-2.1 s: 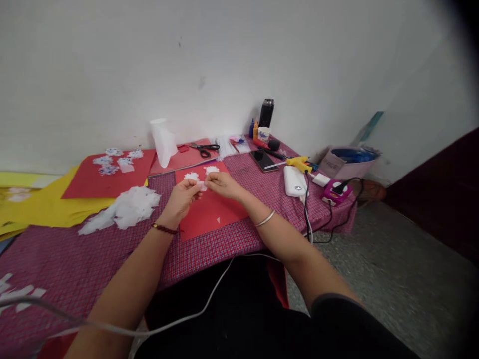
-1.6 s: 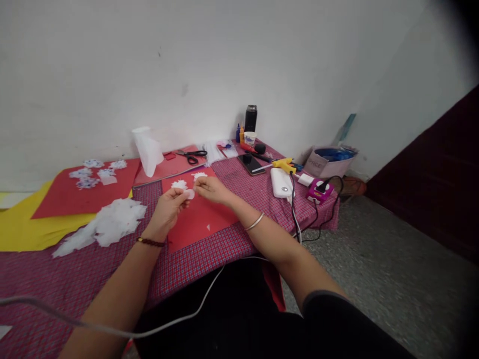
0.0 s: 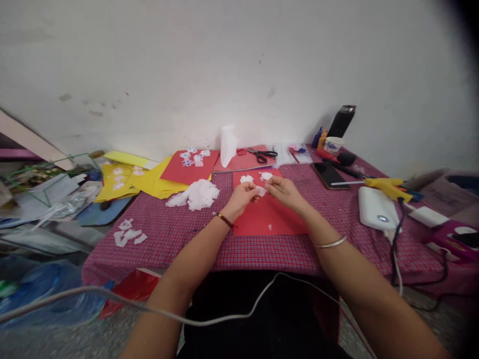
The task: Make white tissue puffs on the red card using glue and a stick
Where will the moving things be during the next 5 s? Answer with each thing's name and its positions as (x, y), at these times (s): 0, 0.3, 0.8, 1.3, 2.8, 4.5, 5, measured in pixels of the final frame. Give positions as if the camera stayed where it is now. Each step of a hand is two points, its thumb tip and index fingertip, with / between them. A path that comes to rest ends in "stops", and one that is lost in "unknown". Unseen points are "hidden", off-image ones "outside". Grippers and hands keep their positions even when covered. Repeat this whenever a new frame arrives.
thin wooden stick tool: (274, 185) (278, 182) (290, 175) (295, 167) (300, 170) (276, 182) (267, 190)
small white tissue square: (260, 191) (261, 190) (260, 191) (254, 188) (251, 186) (217, 171) (199, 160)
left hand: (263, 189)/(256, 191) (263, 189)/(256, 191) (262, 190)/(256, 191) (257, 186)/(251, 187) (253, 186)/(249, 184) (221, 173)/(220, 174) (196, 162)/(203, 158)
right hand: (266, 186)/(268, 190) (270, 180)/(270, 184) (282, 175)/(279, 171) (278, 167)/(275, 176) (287, 164)/(282, 172) (268, 179)/(266, 186) (260, 188)/(257, 197)

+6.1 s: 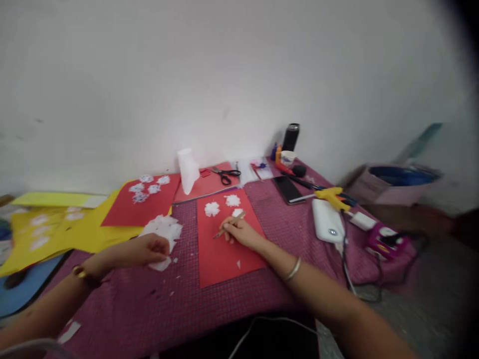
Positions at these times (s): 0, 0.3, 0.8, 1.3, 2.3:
thin wooden stick tool: (231, 224) (233, 223) (234, 218) (253, 207) hidden
left hand: (169, 261)/(160, 262) (165, 231)/(166, 225) (226, 280)/(224, 284) (243, 262)/(235, 268) unknown
right hand: (222, 225)/(223, 230) (224, 224)/(224, 230) (229, 214)/(226, 220) (245, 202)/(237, 205) (244, 210)/(241, 204)

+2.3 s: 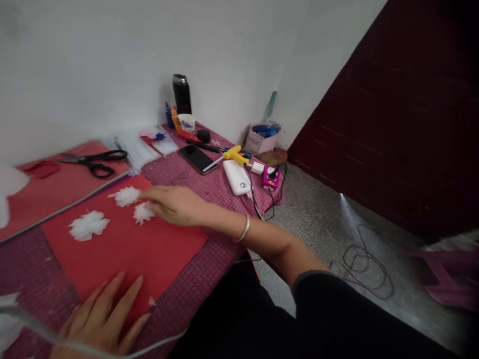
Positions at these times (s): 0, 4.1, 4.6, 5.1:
yellow hot glue gun: (234, 155) (185, 223) (186, 223) hidden
right hand: (147, 208)/(139, 201) (185, 234)/(195, 245) (172, 241)/(182, 239) unknown

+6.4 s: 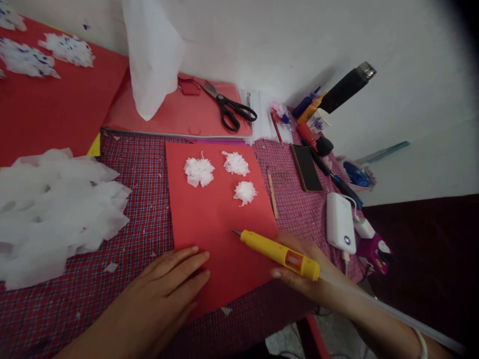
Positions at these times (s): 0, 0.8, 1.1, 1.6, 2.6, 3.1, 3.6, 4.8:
yellow hot glue gun: (281, 255) (294, 259) (285, 258) hidden (288, 261) (280, 258) (292, 261) (292, 265)
right hand: (266, 267)/(281, 267) (274, 273)/(273, 262) (268, 271)/(276, 267) unknown

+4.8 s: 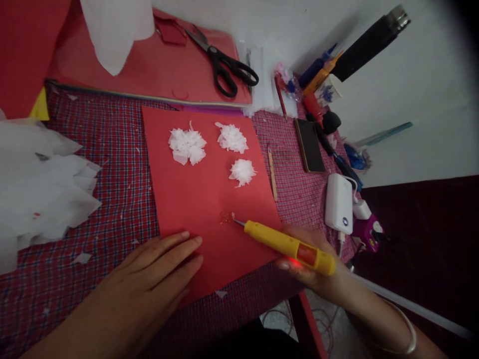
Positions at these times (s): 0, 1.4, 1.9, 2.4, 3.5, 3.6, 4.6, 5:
yellow hot glue gun: (290, 248) (290, 255) (279, 253) (283, 255) (282, 257) (285, 257) (284, 259) (291, 256)
right hand: (272, 257)/(280, 257) (272, 264)/(281, 263) (263, 263)/(275, 263) (266, 268)/(270, 259) (263, 268)/(274, 263) (267, 267)/(273, 260) (266, 270)/(270, 263) (272, 266)/(275, 260)

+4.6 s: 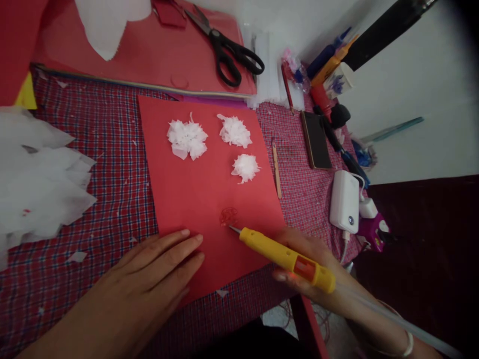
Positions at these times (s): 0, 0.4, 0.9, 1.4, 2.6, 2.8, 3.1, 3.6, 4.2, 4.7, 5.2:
yellow hot glue gun: (288, 259) (295, 256) (288, 258) (294, 250) (296, 246) (292, 249) (358, 259) outside (391, 158) (364, 163) (385, 170)
thin wooden stick tool: (276, 170) (276, 170) (276, 170) (276, 170) (276, 170) (276, 170) (276, 170) (276, 170) (276, 170) (276, 170) (278, 158)
left hand: (172, 275)/(202, 260) (174, 278)/(203, 261) (176, 275)/(203, 260) (173, 275)/(202, 261) (172, 280)/(203, 261) (171, 280)/(202, 261) (177, 276)/(203, 259) (177, 268)/(201, 249) (169, 244)/(194, 238) (181, 272)/(199, 256) (171, 264)/(191, 252)
right hand: (269, 270)/(273, 262) (276, 266)/(279, 259) (270, 268)/(282, 266) (276, 260)/(281, 254) (276, 257)/(280, 251) (275, 258)/(282, 254) (329, 274)/(319, 258) outside/(471, 211) (364, 165)/(369, 159) (372, 151)/(368, 153) (278, 170)/(277, 157)

